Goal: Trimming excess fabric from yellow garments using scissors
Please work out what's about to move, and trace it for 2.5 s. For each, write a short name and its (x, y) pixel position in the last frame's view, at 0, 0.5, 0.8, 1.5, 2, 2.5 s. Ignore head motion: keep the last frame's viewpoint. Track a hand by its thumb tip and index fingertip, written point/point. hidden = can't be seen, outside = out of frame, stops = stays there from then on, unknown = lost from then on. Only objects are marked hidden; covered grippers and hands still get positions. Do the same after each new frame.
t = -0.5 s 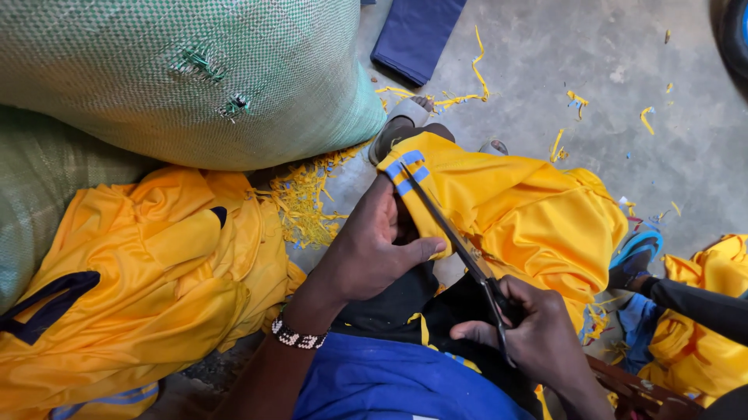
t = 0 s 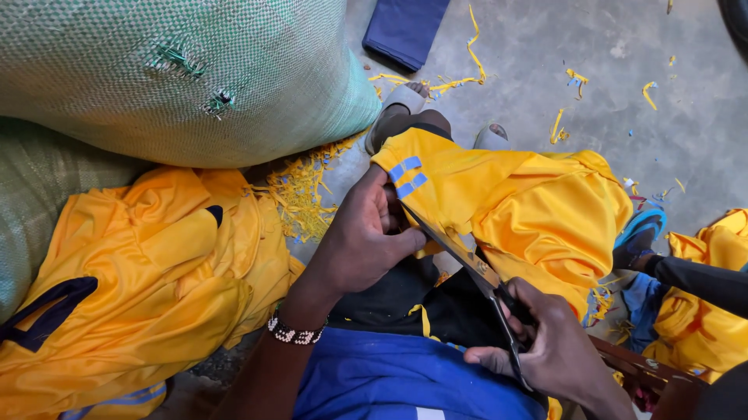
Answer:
yellow garment with light blue stripes: (520, 208) (525, 209) (529, 212) (544, 216) (538, 222) (538, 221)
left hand: (427, 233)/(430, 171) (447, 238)/(434, 164) (451, 236)/(436, 169) (445, 229)/(440, 176) (451, 245)/(443, 191) (460, 257)/(444, 188)
right hand: (463, 353)/(520, 329) (458, 350)/(525, 330) (464, 335)/(527, 329) (471, 347)/(534, 323) (471, 354)/(526, 330) (466, 360)/(529, 344)

